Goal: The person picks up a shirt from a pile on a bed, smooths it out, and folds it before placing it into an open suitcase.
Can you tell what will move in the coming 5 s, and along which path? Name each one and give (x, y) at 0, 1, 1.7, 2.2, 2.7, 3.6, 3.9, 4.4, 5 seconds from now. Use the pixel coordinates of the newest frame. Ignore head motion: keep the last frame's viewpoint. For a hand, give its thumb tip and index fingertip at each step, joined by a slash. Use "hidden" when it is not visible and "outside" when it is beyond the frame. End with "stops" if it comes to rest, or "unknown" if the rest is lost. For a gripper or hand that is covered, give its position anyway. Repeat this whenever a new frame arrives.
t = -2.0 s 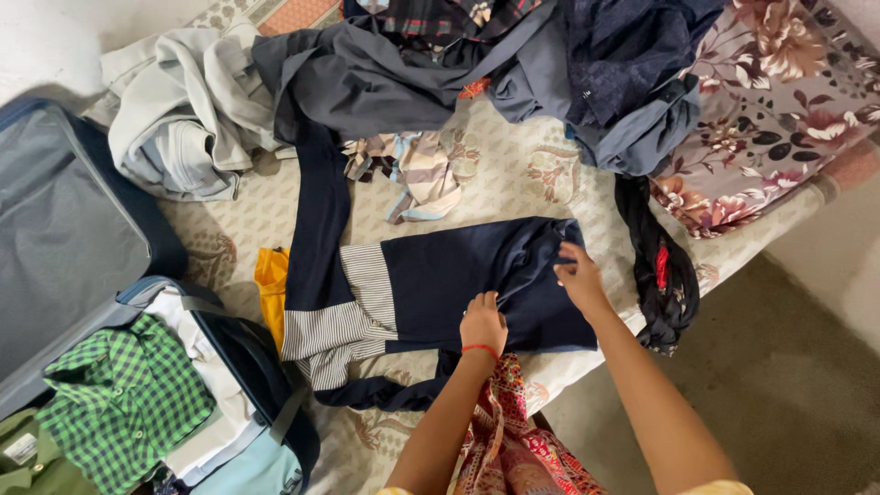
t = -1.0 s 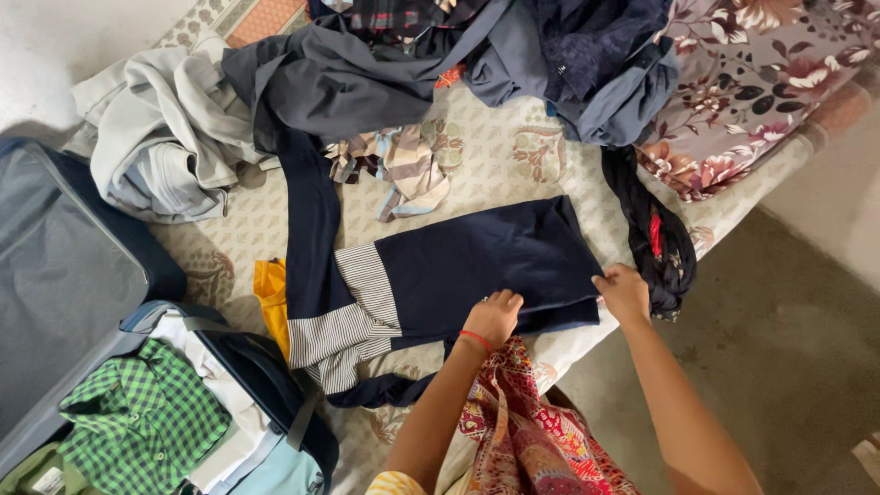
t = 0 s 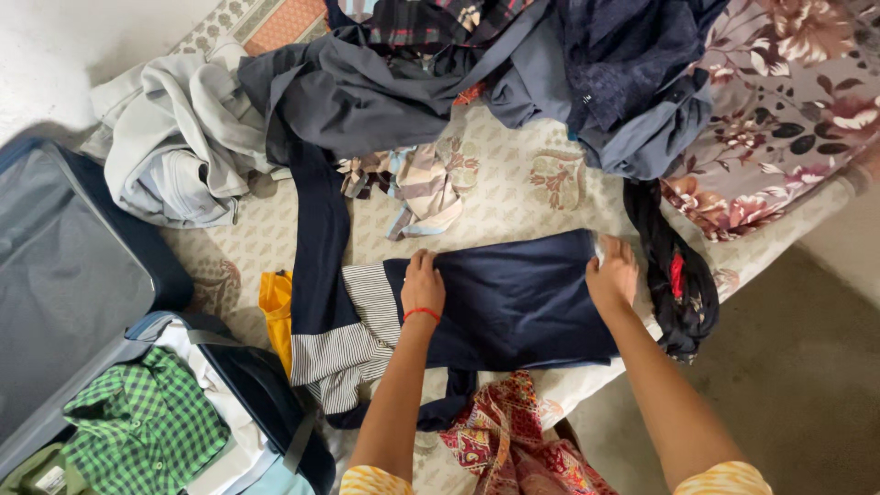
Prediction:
navy long-sleeve shirt with yellow and striped panels: (451, 309) (455, 272) (445, 277) (445, 279) (440, 279) (419, 288) (386, 295) (381, 303) (373, 299)
left hand: (437, 270)/(435, 257) (430, 253)/(427, 235) (388, 329)/(392, 323) (393, 338)/(392, 324) (400, 343)/(394, 326) (324, 361)/(320, 358) (309, 374)/(292, 368) (277, 341)/(266, 332) (287, 341)/(287, 344)
right hand: (594, 256)/(604, 235) (597, 220)/(607, 193) (546, 320)/(541, 306) (555, 335)/(541, 321) (554, 308)/(555, 298) (370, 372)/(369, 367) (311, 358)/(304, 354) (266, 298)/(250, 297) (256, 294)/(233, 289)

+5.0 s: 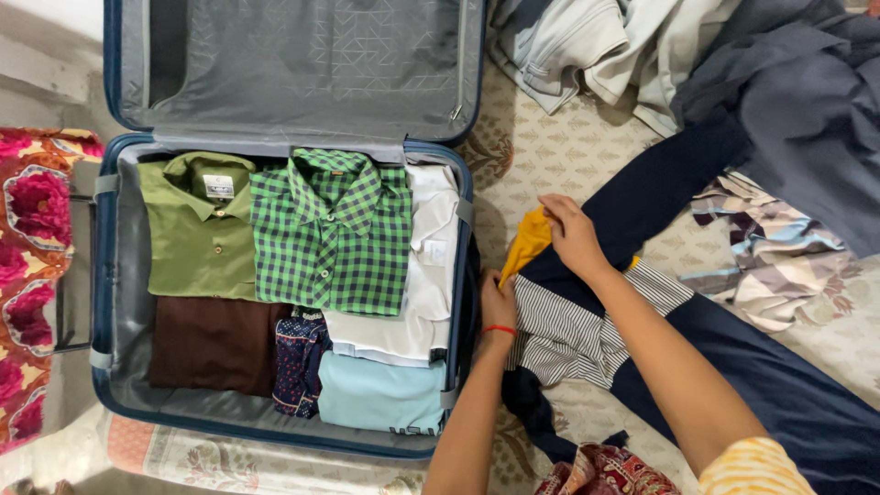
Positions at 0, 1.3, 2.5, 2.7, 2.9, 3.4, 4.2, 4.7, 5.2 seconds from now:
navy long-sleeve shirt with yellow and striped panels: (674, 346) (696, 370) (739, 459) outside outside outside (696, 494) (717, 445) (730, 398)
left hand: (510, 276)/(504, 277) (526, 389)/(517, 385) (535, 463)/(535, 449) (527, 468)/(528, 455) outside outside outside outside/(561, 490) (582, 423)/(581, 420)
right hand: (553, 225)/(539, 202) (540, 466)/(540, 444) outside outside outside outside outside (613, 488)/(606, 468) (663, 366)/(652, 354)

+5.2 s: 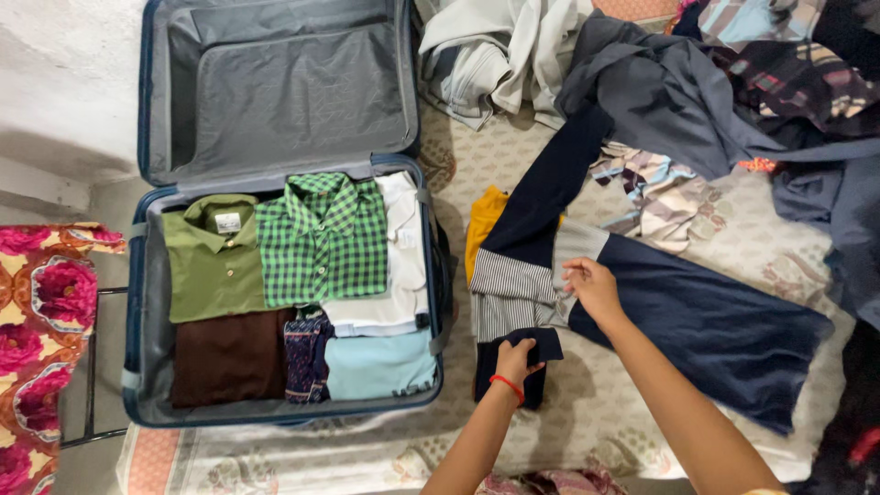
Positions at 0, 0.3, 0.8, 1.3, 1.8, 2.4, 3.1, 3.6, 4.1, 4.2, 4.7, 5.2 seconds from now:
navy long-sleeve shirt with yellow and striped panels: (626, 289) (620, 293) (595, 279) (597, 276) (614, 278) (598, 306) (573, 360) (577, 393) (599, 364) (606, 348) (620, 308) (610, 276)
left hand: (532, 339)/(533, 340) (529, 322)/(525, 325) (527, 315)/(519, 321) (526, 315)/(519, 322) (530, 328)/(526, 331) (529, 381)/(527, 375) (475, 493)/(489, 483) (469, 462)/(469, 449) (495, 404)/(504, 402) (492, 371)/(491, 372) (512, 326)/(498, 309) (500, 275)/(497, 269)
right hand: (573, 272)/(565, 268) (580, 192)/(576, 188) (575, 142)/(580, 113) (570, 148)/(574, 144) (552, 238)/(555, 231) (530, 355)/(522, 343) outside outside (528, 480)/(502, 459) (537, 434)/(510, 414) (598, 221)/(581, 203) (619, 131)/(608, 120)

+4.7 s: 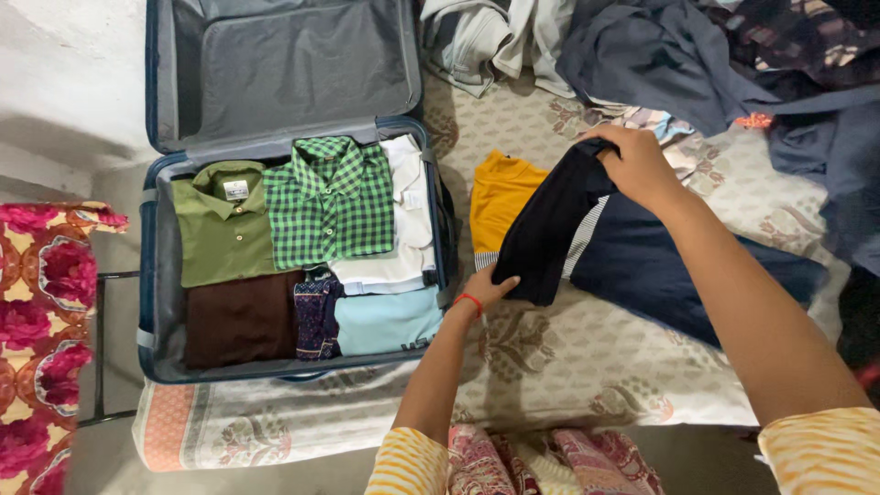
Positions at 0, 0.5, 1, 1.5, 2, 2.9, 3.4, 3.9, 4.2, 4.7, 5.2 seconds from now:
navy long-sleeve shirt with yellow and striped panels: (622, 247) (612, 221) (612, 210) (623, 232) (618, 238) (612, 230) (611, 232) (610, 223) (618, 242) (679, 259) (692, 269)
left hand: (518, 277)/(503, 264) (506, 231)/(503, 227) (507, 208)/(505, 196) (484, 218)/(515, 224) (508, 243)/(515, 235) (499, 220)/(491, 212) (503, 212)/(489, 205) (492, 200)/(475, 187) (496, 213)/(470, 199) (619, 242)/(617, 211) (615, 252)/(611, 220)
right hand: (601, 155)/(584, 137) (621, 76)/(610, 65) (606, 82)/(598, 71) (510, 234)/(501, 214) (546, 197)/(544, 185) (532, 212)/(530, 192) (542, 203)/(539, 197) (529, 206)/(530, 181) (530, 230)/(558, 203) (593, 256)/(588, 242) (648, 258)/(652, 249)

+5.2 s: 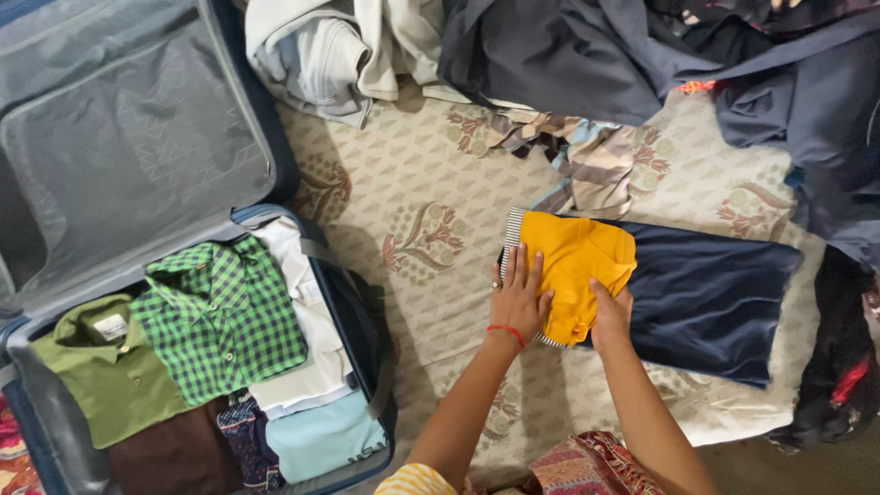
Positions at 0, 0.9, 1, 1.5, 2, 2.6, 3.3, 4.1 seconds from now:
navy long-sleeve shirt with yellow and striped panels: (643, 292) (645, 298) (646, 297) (550, 289) (546, 286) (553, 289) (562, 286) (561, 284)
left hand: (551, 291)/(539, 252) (526, 272)/(502, 263) (525, 273)/(503, 257) (434, 279)/(413, 264) (488, 324)/(482, 291) (503, 245)/(521, 235) (522, 270)/(539, 273) (546, 253)/(555, 241)
right hand: (593, 278)/(597, 260) (551, 286)/(574, 258) (552, 285)/(577, 257) (481, 300)/(487, 266) (513, 260)/(524, 252) (512, 301)/(535, 290) (523, 313)/(532, 290) (516, 299)/(515, 300)

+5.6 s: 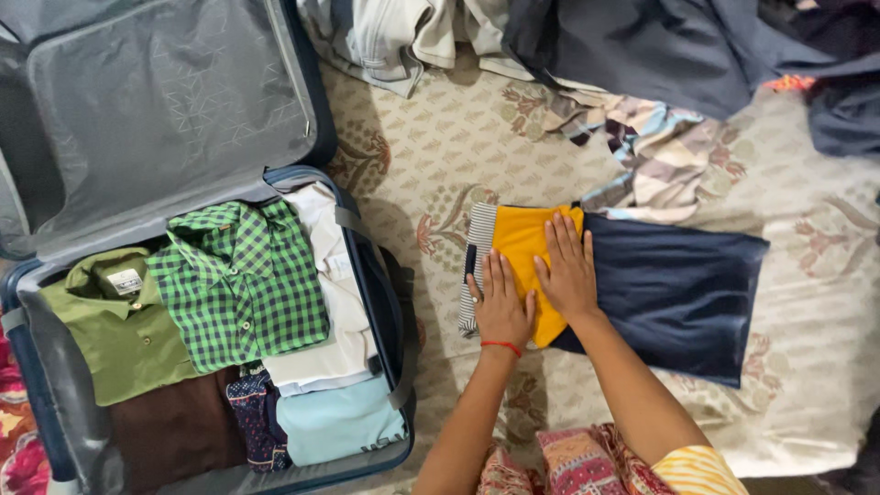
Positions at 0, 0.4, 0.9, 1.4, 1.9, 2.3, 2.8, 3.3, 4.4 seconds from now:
navy long-sleeve shirt with yellow and striped panels: (609, 289) (618, 287) (612, 285) (605, 286) (529, 274) (506, 274) (521, 277) (521, 278) (536, 271)
left hand: (532, 292)/(498, 258) (634, 353)/(624, 308) (741, 379)/(738, 352) (662, 359)/(650, 339) (472, 327)/(469, 316) (453, 330)/(429, 312) (483, 293)/(457, 285) (477, 290)/(453, 269) (468, 302)/(464, 290)
right hand: (539, 258)/(552, 221) (659, 309)/(687, 278) (746, 278)/(784, 260) (684, 239)/(692, 227) (487, 222)/(496, 221) (461, 226)/(459, 215) (484, 232)/(469, 226) (477, 257)/(470, 223) (546, 222)/(549, 206)

